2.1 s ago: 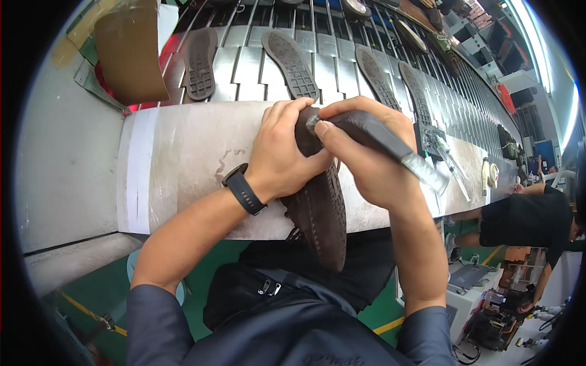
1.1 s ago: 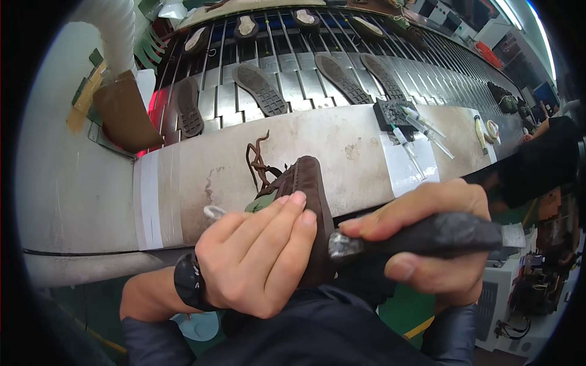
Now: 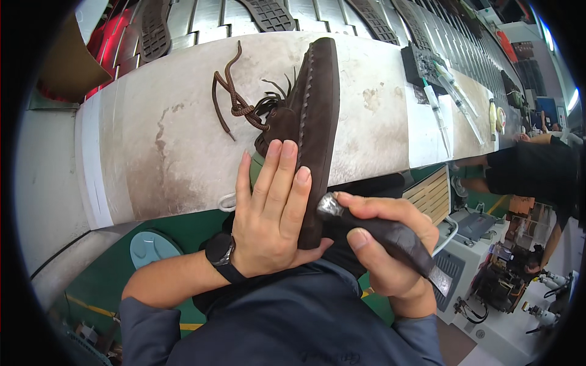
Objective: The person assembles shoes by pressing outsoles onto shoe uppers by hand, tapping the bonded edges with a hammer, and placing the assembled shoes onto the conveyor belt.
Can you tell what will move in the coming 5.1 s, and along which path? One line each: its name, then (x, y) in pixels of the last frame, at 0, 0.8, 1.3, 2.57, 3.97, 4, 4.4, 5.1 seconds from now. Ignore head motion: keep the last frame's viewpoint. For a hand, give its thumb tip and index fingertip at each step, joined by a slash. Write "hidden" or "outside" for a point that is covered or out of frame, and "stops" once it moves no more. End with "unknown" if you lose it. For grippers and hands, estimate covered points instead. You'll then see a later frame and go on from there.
metal cobbler's hammer: (385, 236) (419, 180) (434, 137) (523, 279) (415, 300) (411, 296) (379, 278) (397, 277)
brown shoe on green last: (302, 137) (388, 143) (386, 90) hidden (347, 255) (344, 248) (361, 219) (350, 195)
left hand: (323, 232)/(308, 162) (353, 167)/(336, 58) (344, 174)/(332, 59) (416, 187)/(512, 106) (331, 267)/(351, 279) (331, 265)/(351, 278) (322, 209)/(335, 212) (322, 215)/(334, 217)
right hand: (347, 234)/(355, 204) (402, 169)/(399, 145) (406, 123)/(398, 106) (520, 316)/(540, 240) (399, 315)/(401, 291) (397, 309)/(398, 286) (370, 278)/(373, 259) (371, 278)/(377, 258)

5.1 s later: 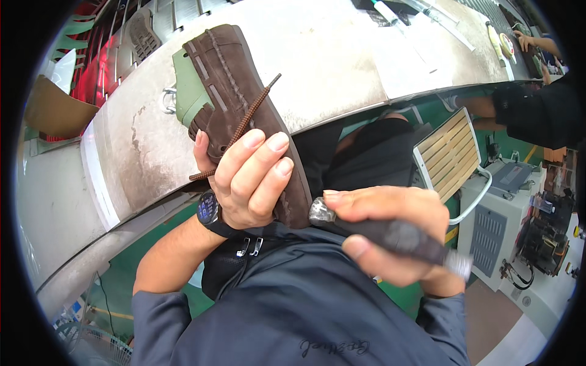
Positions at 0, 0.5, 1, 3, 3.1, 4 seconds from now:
metal cobbler's hammer: (392, 236) (403, 247) (402, 205) outside outside (384, 6)
brown shoe on green last: (243, 119) (238, 110) (234, 108) outside outside outside
left hand: (289, 168)/(287, 163) (293, 174)/(294, 167) (286, 179)/(284, 178) outside outside outside
right hand: (349, 237)/(346, 207) (342, 228)/(334, 194) (350, 215)/(340, 176) (322, 50)/(321, 22) (322, 50)/(321, 23) outside

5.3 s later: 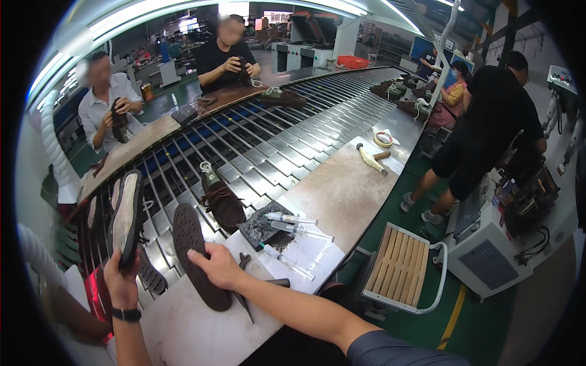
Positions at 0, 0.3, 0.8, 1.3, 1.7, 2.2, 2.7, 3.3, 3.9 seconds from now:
brown lasted shoe upper: (125, 218) (148, 358) outside (169, 363) (152, 359) (156, 359) (154, 359) outside (182, 338)
dark brown rubber outsole: (200, 256) (207, 313) (251, 299) (250, 347) (211, 365) (205, 358) (203, 359) outside (192, 333)
left hand: (114, 248)/(122, 243) (91, 336)/(93, 324) (108, 327)/(96, 293) (136, 333)/(136, 297) outside/(151, 324) outside/(159, 339) outside/(158, 343) outside/(160, 358) (121, 293)/(144, 275)
right hand: (190, 248)/(193, 255) (201, 297)/(194, 302) (248, 296)/(240, 292) (251, 360)/(235, 344) outside outside outside outside (203, 337)/(188, 323)

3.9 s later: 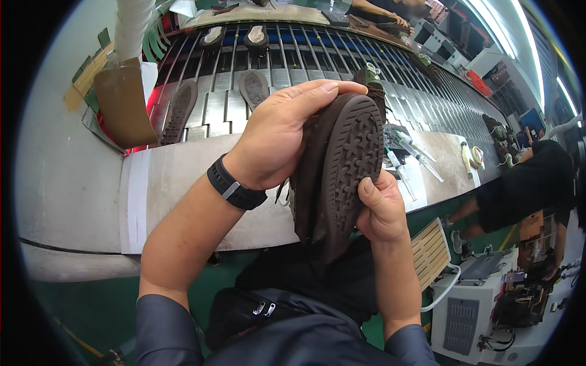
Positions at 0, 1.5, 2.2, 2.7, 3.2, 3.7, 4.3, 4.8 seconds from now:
brown lasted shoe upper: (311, 174) (303, 148) (259, 194) (253, 189) (264, 188) (299, 175) (274, 194) (244, 206)
dark brown rubber outsole: (352, 169) (316, 198) (253, 232) (240, 222) (248, 225) (329, 160) (287, 216) (281, 218)
left hand: (327, 79)/(362, 87) (308, 144)/(324, 127) (217, 180)/(240, 170) (229, 178)/(224, 160) (253, 186)/(220, 153) (285, 148)/(285, 108) (259, 228)/(271, 181) (261, 261)/(248, 173)
right hand: (366, 178)/(342, 160) (325, 225)/(315, 202) (265, 255)/(276, 244) (259, 243)/(270, 238) (263, 238)/(276, 234) (334, 174)/(326, 177) (299, 262)/(311, 249) (283, 248)/(281, 205)

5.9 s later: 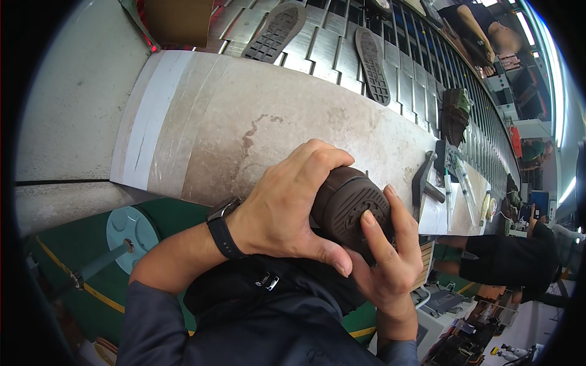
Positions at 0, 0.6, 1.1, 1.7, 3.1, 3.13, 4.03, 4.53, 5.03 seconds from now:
brown lasted shoe upper: (334, 188) (331, 195) (335, 208) (344, 196) (430, 173) (429, 174) (380, 221) (285, 197) (273, 204)
dark brown rubber outsole: (357, 214) (359, 199) (363, 200) (378, 192) (419, 213) (418, 215) (350, 281) (285, 229) (274, 232)
left hand: (343, 273)/(349, 157) (344, 130)/(360, 145) (353, 123)/(358, 146) (388, 90)/(366, 118) (415, 254)/(456, 144) (418, 248)/(456, 142) (352, 288)/(371, 241) (213, 233)/(236, 190) (233, 210)/(247, 196)
right hand: (343, 246)/(360, 211) (353, 232)/(364, 187) (354, 226)/(357, 186) (370, 191)/(388, 140) (412, 211)/(453, 186) (407, 212)/(449, 191) (349, 272)/(383, 265) (325, 232)/(349, 205) (308, 233)/(321, 224)

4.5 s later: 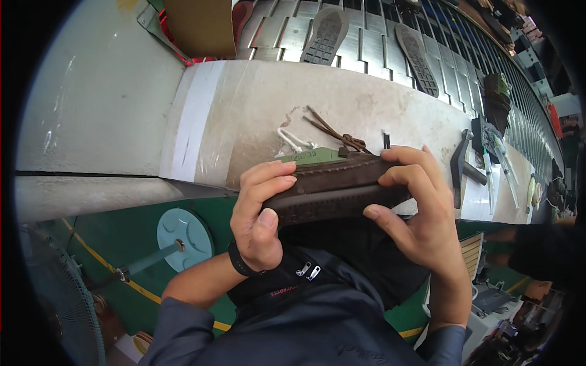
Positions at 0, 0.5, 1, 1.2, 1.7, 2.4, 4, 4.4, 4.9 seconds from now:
brown lasted shoe upper: (330, 176) (320, 183) (318, 184) (319, 182) (357, 169) (368, 166) (392, 165) (391, 162) (380, 172)
dark brown rubber outsole: (331, 205) (321, 209) (320, 207) (322, 205) (360, 195) (371, 190) (408, 185) (404, 182) (386, 188)
left hand: (264, 209)/(286, 173) (283, 189)/(296, 178) (301, 200)/(291, 183) (311, 204)/(295, 186) (351, 207)/(326, 175) (366, 199)/(342, 168) (395, 186)/(396, 144) (396, 178)/(393, 142) (390, 155)/(387, 136)
right hand: (369, 209)/(389, 180) (354, 211)/(364, 200) (348, 210)/(357, 201) (345, 206)/(354, 199) (391, 191)/(404, 172) (391, 184)/(401, 178) (422, 168)/(407, 148) (440, 146)/(416, 129) (418, 142)/(418, 126)

